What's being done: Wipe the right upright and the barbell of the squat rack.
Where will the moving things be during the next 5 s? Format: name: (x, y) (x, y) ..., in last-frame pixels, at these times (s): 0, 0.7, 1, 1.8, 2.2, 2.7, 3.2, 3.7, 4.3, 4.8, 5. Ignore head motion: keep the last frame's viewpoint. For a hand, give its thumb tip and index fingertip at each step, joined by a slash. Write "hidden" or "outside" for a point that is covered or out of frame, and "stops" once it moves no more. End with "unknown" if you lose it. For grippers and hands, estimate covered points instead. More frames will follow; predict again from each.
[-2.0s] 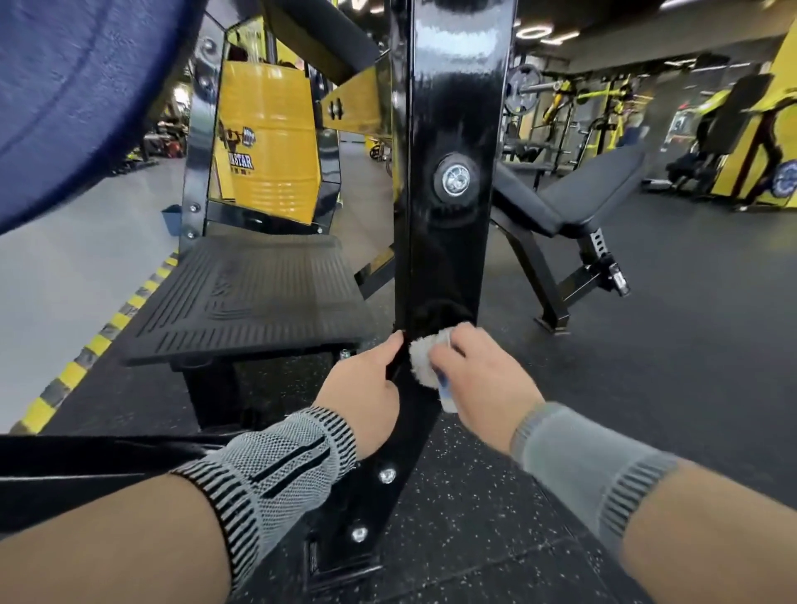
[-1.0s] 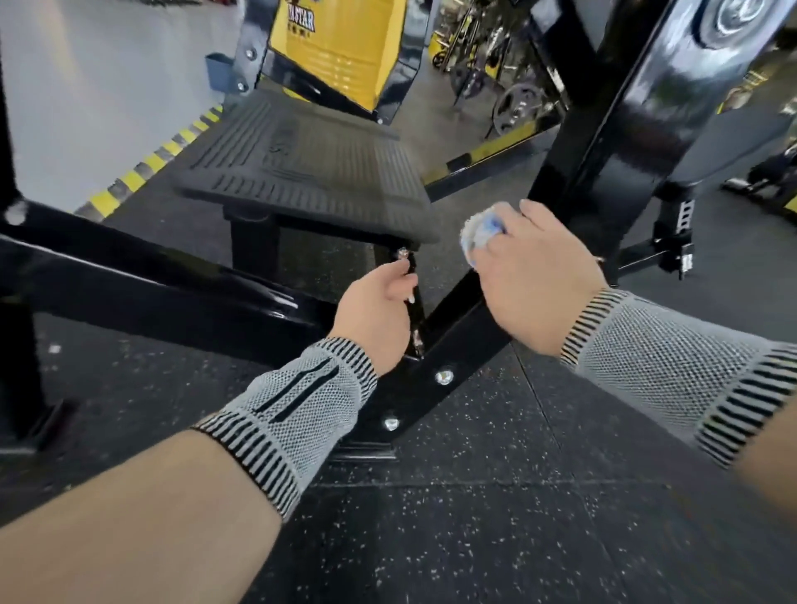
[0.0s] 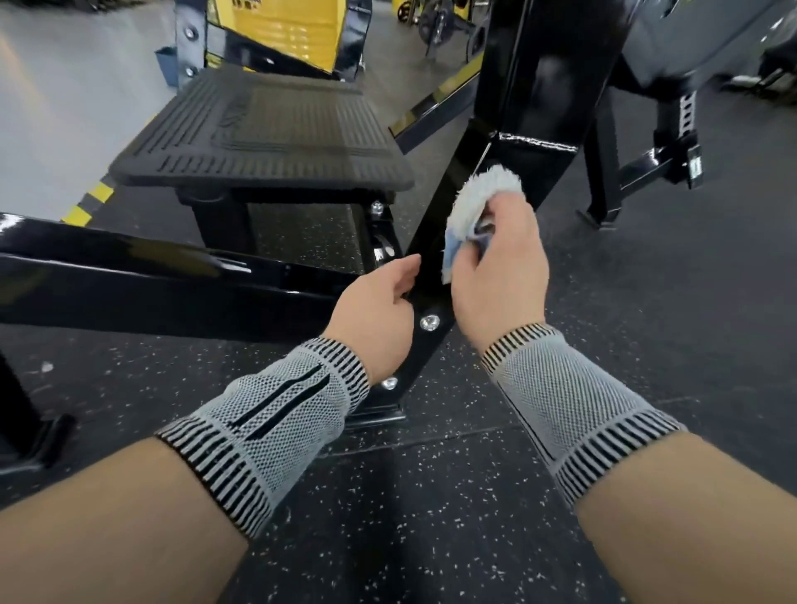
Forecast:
blue and white cleaning cloth: (474, 214) (471, 315) (409, 364) (411, 381) (357, 411) (350, 418) (347, 384) (348, 402) (353, 398) (192, 423) (149, 396)
left hand: (390, 308)/(415, 256) (377, 335)/(402, 285) (331, 379)/(362, 352) (306, 402)/(336, 376) (304, 418)/(329, 397) (323, 416)/(334, 406) (346, 379)/(349, 374) (345, 394)/(345, 406) (350, 389)/(349, 405) (171, 411)/(171, 408) (123, 367)/(121, 370)
right hand: (476, 240)/(476, 223) (475, 322)/(473, 318) (412, 358)/(418, 352) (418, 379)/(426, 388) (378, 397)/(382, 404) (353, 418)/(358, 416) (395, 416)/(383, 413) (388, 407)/(375, 406) (384, 408)/(378, 399) (205, 419)/(205, 417) (159, 404)/(142, 402)

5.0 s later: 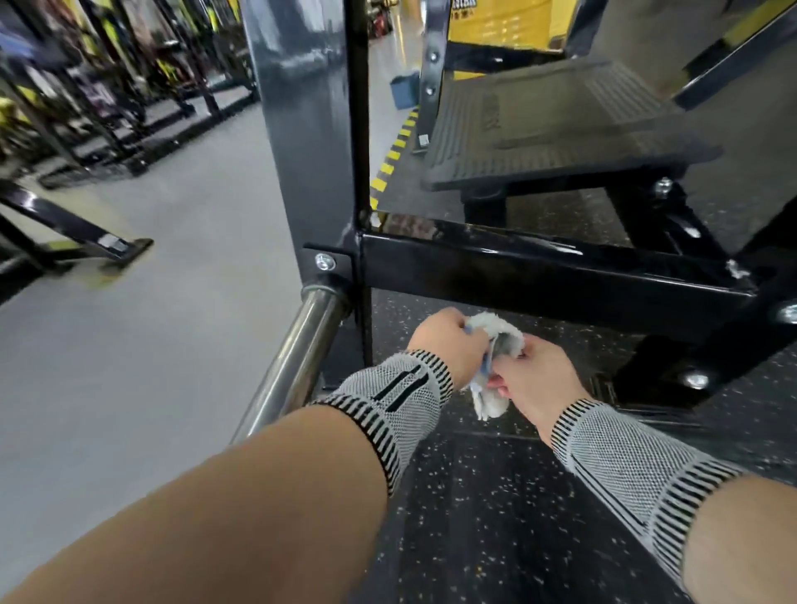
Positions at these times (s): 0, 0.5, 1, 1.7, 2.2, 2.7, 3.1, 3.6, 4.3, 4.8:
blue and white cleaning cloth: (491, 355) (325, 251) (271, 190) (290, 79) (286, 146) (375, 140) (359, 119) (135, 11) (298, 227) (292, 412)
left hand: (476, 329)/(473, 331) (322, 265)/(318, 261) (285, 236)/(304, 239) (250, 179)/(273, 168) (256, 180)/(266, 158) (287, 156)/(270, 118) (289, 152)/(284, 114) outside/(179, 31) (292, 235)/(311, 215) (285, 395)/(287, 390)
right hand: (494, 363)/(482, 359) (351, 260)/(341, 230) (284, 210)/(295, 212) (313, 70)/(298, 49) (307, 141)/(305, 131) (378, 133)/(363, 143) (380, 115)/(368, 123) (237, 117)/(221, 95) (299, 219)/(289, 221) (361, 324)/(352, 325)

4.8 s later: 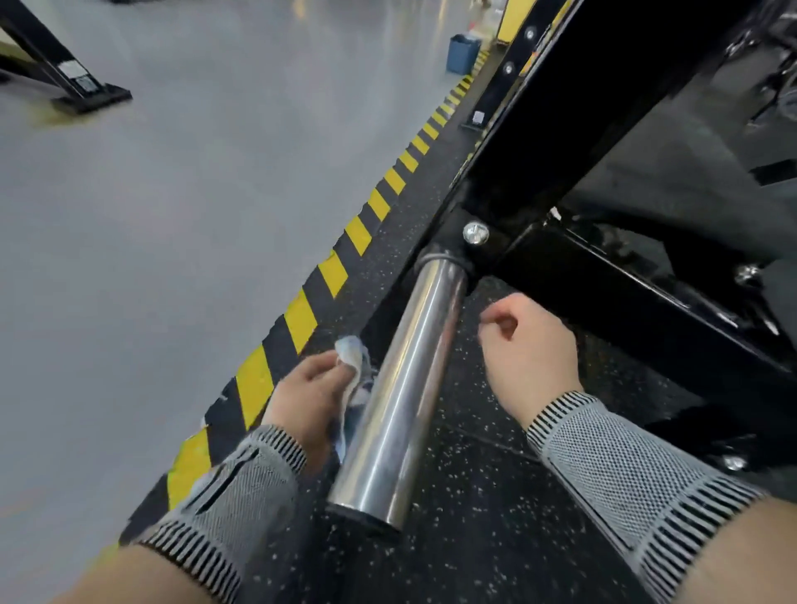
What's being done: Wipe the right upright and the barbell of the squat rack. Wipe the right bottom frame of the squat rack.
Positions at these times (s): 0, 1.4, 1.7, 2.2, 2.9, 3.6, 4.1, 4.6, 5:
blue and white cleaning cloth: (355, 386) (458, 301) (423, 337) (405, 360) (433, 365) outside hidden hidden hidden
left hand: (350, 364)/(355, 359) (438, 413)/(430, 368) (425, 429)/(423, 386) (406, 451)/(418, 396) (412, 437)/(414, 394) outside unknown
right hand: (488, 321)/(477, 318) (465, 303)/(454, 296) (438, 337)/(428, 335) (422, 340)/(415, 348) (455, 354)/(449, 363) outside unknown

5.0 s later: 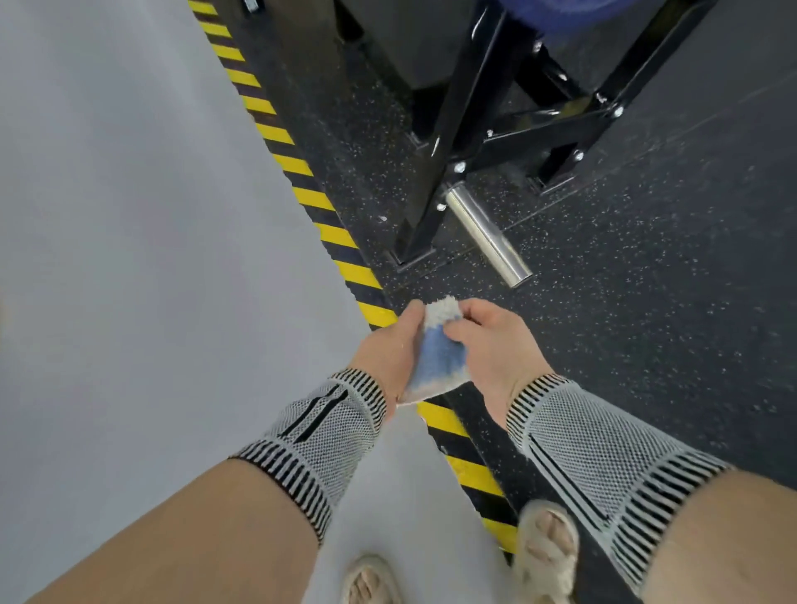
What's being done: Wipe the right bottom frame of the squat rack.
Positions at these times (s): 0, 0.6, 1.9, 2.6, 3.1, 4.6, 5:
blue and white cleaning cloth: (436, 352) (414, 282) (420, 233) (440, 222) (432, 242) (416, 191) (426, 162)
left hand: (438, 294)/(437, 340) (428, 257)/(429, 264) (415, 206)/(419, 199) (419, 209)/(417, 201) (419, 209)/(417, 205) (399, 190)/(408, 192) (405, 169)/(417, 170)
right hand: (448, 329)/(436, 329) (427, 271)/(431, 277) (418, 238)/(424, 221) (441, 227)/(437, 218) (426, 243)/(435, 240) (406, 213)/(413, 209) (418, 186)/(424, 181)

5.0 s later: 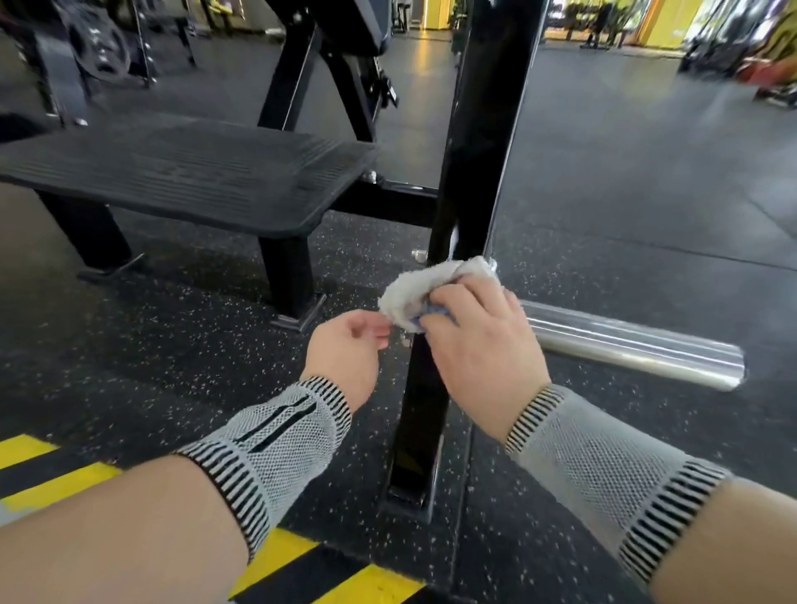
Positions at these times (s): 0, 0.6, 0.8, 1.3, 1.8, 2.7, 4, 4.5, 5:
blue and white cleaning cloth: (423, 291) (438, 311) (461, 202) (445, 269) (453, 263) (471, 146) outside (489, 77) outside
left hand: (367, 335)/(393, 321) (375, 294)/(403, 252) (377, 297)/(409, 257) (383, 291)/(412, 248) (377, 269)/(395, 242) (380, 269)/(408, 245) (441, 99)/outside (427, 142)/(477, 82) (438, 123)/(454, 48)
right hand: (439, 335)/(436, 324) (446, 357)/(435, 349) (493, 246)/(464, 219) (474, 324)/(454, 306) (485, 312)/(443, 289) (498, 223)/(473, 206) (497, 90)/(488, 43) (497, 138)/(481, 130) (520, 53)/(494, 18)

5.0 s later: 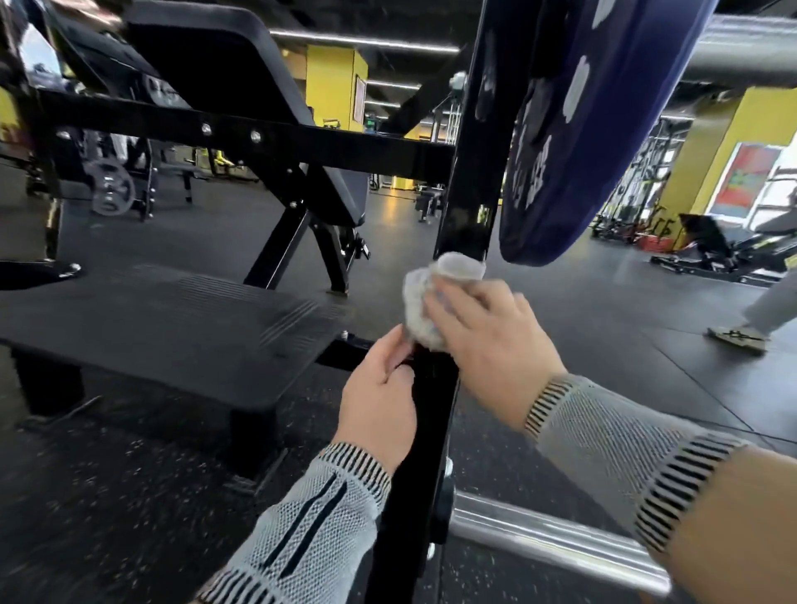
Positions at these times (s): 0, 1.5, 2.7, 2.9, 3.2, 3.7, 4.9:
blue and white cleaning cloth: (432, 295) (400, 432) (359, 504) (348, 566) (354, 569) outside (389, 554)
left hand: (403, 372)/(415, 322) (329, 436)/(357, 441) (340, 501)/(370, 524) (332, 510)/(369, 562) (310, 548)/(341, 580) (305, 578)/outside (343, 528)/(368, 548)
right hand: (460, 337)/(443, 299) (381, 382)/(397, 379) (354, 554)/(377, 529) outside/(373, 559) outside/(351, 574) outside outside/(404, 581)

